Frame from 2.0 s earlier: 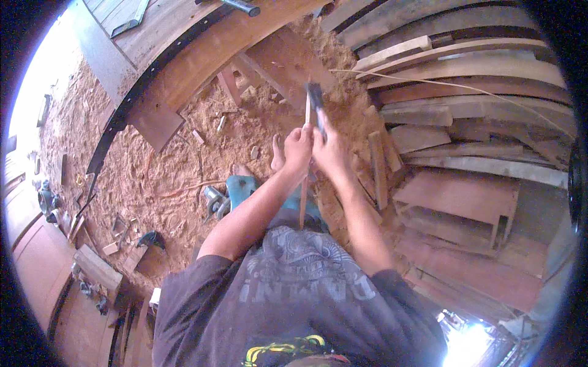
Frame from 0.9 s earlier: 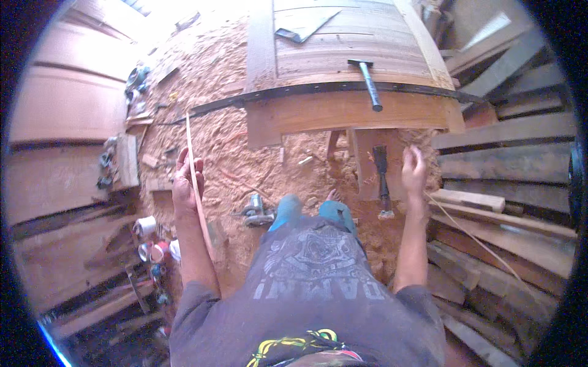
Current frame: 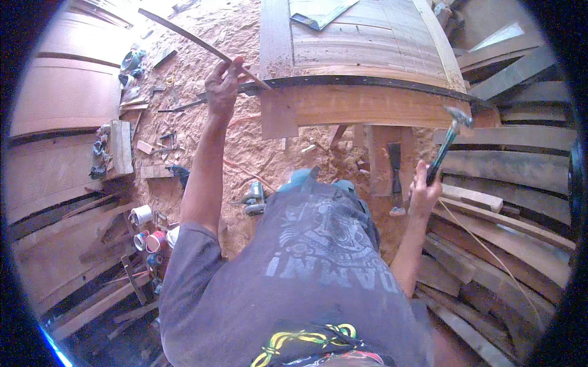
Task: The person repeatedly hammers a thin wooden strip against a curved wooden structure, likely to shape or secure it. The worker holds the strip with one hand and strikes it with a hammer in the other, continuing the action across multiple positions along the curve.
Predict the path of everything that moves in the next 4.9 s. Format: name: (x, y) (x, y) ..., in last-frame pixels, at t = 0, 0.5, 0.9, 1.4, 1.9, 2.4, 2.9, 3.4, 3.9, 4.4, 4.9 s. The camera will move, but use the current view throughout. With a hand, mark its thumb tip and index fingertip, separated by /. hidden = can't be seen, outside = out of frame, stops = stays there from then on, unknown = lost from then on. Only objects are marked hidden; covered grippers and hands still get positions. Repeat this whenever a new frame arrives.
thin wooden stick: (210, 49) (231, 46) (281, 49) (279, 31) (291, 32) (282, 33) (285, 38) (282, 37) (285, 37) (288, 36) (291, 36)
green-handled hammer: (443, 151) (415, 185) (411, 172) (411, 82) (387, 33) (360, 73) (363, 13) outside (382, 44) (393, 55) (398, 74)
left hand: (239, 60)/(242, 61) (252, 54)/(252, 54) (279, 73)/(285, 68) (278, 57)/(282, 52) (281, 60)/(289, 54) (277, 56)/(285, 55) (283, 62)/(285, 58) (284, 54)/(284, 51) (278, 56)/(280, 54) (281, 61)/(281, 58) (285, 59)/(285, 55)
right hand: (420, 163)/(418, 170) (397, 187)/(392, 196) (392, 177)/(389, 189) (399, 111)/(410, 117) (379, 61)/(388, 64) (401, 74)/(404, 71) (406, 63)/(417, 59) (365, 15)/(384, 2) (422, 40)/(420, 19) (417, 73)/(418, 69) (418, 107)/(423, 101)

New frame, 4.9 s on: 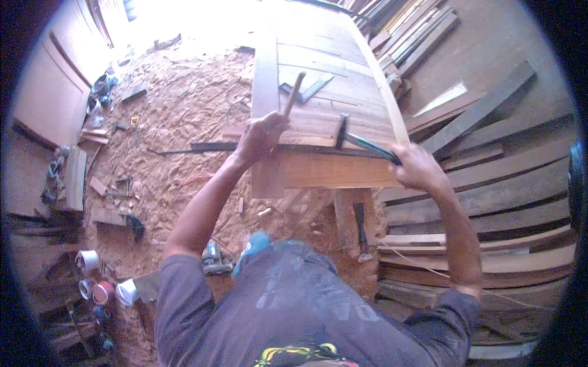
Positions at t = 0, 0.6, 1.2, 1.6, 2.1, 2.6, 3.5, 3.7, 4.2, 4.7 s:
wide dark chisel: (361, 229) (361, 229) (361, 229) (361, 229) (361, 229) (361, 229) (361, 229) (361, 229) (351, 230) (325, 210)
green-handled hammer: (369, 147) (384, 251) (397, 152) (377, 77) (368, 185) (409, 155) (403, 147) (397, 219) (386, 277) (408, 234)
left hand: (284, 127)/(282, 123) (257, 159)/(269, 163) (262, 159)/(272, 164) (259, 165)/(260, 168) (258, 170)/(257, 169) (281, 134)/(276, 124) (276, 133)/(278, 128) (284, 155)/(278, 145) (352, 246)/(361, 243) (337, 222)/(344, 213)
right hand: (387, 172)/(390, 167) (369, 259)/(373, 263) (388, 176)/(392, 176) (405, 98)/(412, 94) (378, 201)/(378, 195) (403, 174)/(406, 171) (407, 176)/(409, 174) (388, 233)/(390, 235) (371, 283)/(368, 287) (394, 240)/(390, 241)

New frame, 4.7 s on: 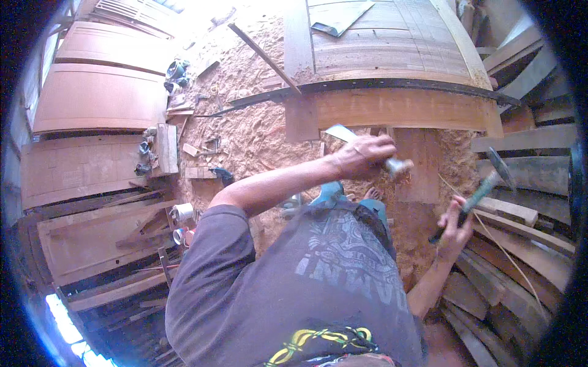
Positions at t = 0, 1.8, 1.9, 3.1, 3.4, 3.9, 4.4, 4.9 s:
thin wooden stick: (265, 57) (265, 57) (265, 57) (265, 57) (265, 57) (363, 162) (370, 147) (280, 175)
wide dark chisel: (367, 151) (333, 118) (329, 122) (283, 92) (271, 64) (377, 188) (378, 185) (386, 121)
green-handled hammer: (474, 198) (437, 136) (445, 137) (235, 71) (311, 31) (434, 180) (413, 181) (413, 181)
left hand: (384, 167)/(392, 156) (355, 121)/(354, 117) (346, 122)/(344, 117) (279, 75)/(283, 77) (281, 55)/(286, 54) (376, 196)/(392, 189) (387, 197)/(395, 187) (271, 171)/(273, 171)
right hand: (454, 202)/(451, 202) (434, 149)/(431, 166) (440, 150)/(437, 167) (254, 63)/(258, 56) (310, 61)/(320, 53) (430, 196)/(439, 194) (388, 177)/(381, 177) (373, 153)/(382, 131)

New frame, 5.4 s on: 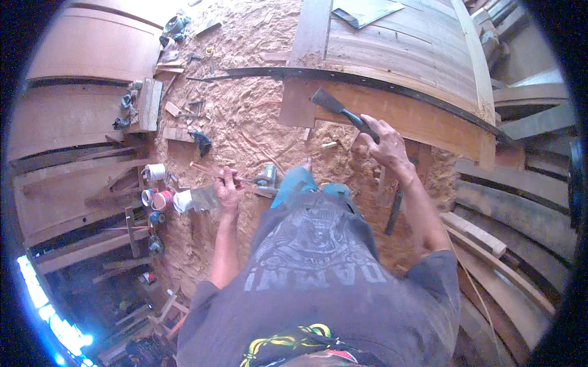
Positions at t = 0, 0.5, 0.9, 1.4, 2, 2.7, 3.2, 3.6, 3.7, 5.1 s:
thin wooden stick: (225, 177) (218, 176) (219, 181) (217, 189) (216, 179) (287, 131) (336, 190) (305, 186) (307, 183) (342, 213)
wide dark chisel: (351, 117) (349, 111) (353, 107) (359, 107) (339, 103) (340, 150) (376, 186) (402, 210) (401, 202) (355, 222)
left hand: (226, 168)/(234, 173) (216, 168)/(226, 173) (215, 172)/(224, 177) (211, 174)/(221, 177) (208, 166)/(220, 168) (283, 121)/(291, 123) (338, 201)/(336, 188) (301, 193)/(294, 192) (302, 189)/(295, 188) (367, 200)/(358, 211)
right hand: (364, 138)/(365, 116) (369, 127)/(364, 120) (374, 124)/(368, 105) (374, 119)/(369, 102) (359, 117)/(354, 98) (332, 181)/(339, 174) (366, 215)/(381, 209) (385, 220)/(396, 222) (386, 215)/(396, 218) (342, 231)/(357, 227)

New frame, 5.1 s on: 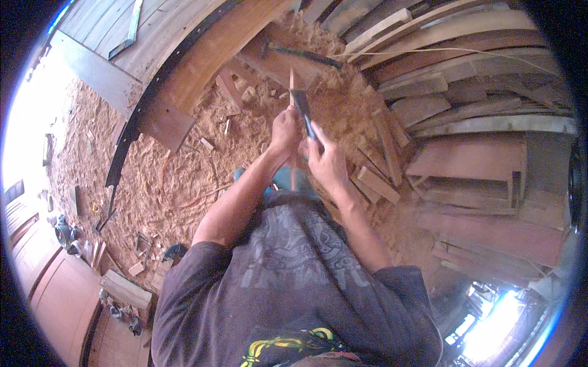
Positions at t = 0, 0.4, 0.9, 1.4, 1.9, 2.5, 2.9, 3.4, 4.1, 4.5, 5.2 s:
wide dark chisel: (307, 121) (304, 105) (304, 118) (306, 87) (307, 96) (305, 95) (305, 87) (306, 104) (309, 94) (309, 101) (304, 94)
right hand: (311, 137)/(313, 122) (308, 119)/(310, 105) (305, 126)/(306, 112) (304, 97)/(306, 83) (307, 112)/(311, 96) (306, 112)/(308, 99) (303, 95)/(307, 81) (307, 124)/(311, 108) (306, 102)/(310, 87) (308, 120)/(310, 103) (304, 113)/(308, 97)

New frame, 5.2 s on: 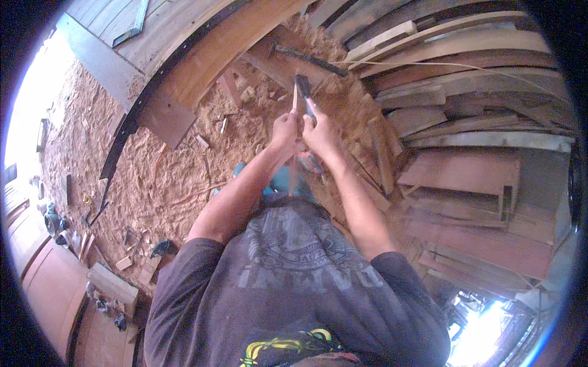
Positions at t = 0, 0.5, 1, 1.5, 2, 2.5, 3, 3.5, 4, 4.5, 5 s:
wide dark chisel: (308, 101) (302, 120) (308, 99) (310, 97) (304, 115) (308, 102) (313, 99) (313, 108) (310, 126) (315, 98) (310, 105)
left hand: (296, 111)/(302, 122) (292, 110)/(298, 122) (295, 111)/(299, 124) (293, 115)/(299, 128) (290, 110)/(298, 122) (294, 118)/(302, 130) (297, 122)/(302, 133) (296, 117)/(305, 131) (294, 120)/(302, 134) (298, 119)/(303, 133) (293, 115)/(305, 127)
right hand: (307, 120)/(311, 104) (304, 129)/(307, 110) (304, 115)/(308, 95) (306, 115)/(310, 97) (301, 134)/(305, 114) (305, 124)/(309, 107) (309, 110)/(314, 92) (309, 128)/(313, 110) (308, 140)/(312, 119) (308, 117)/(315, 98) (308, 127)/(312, 106)

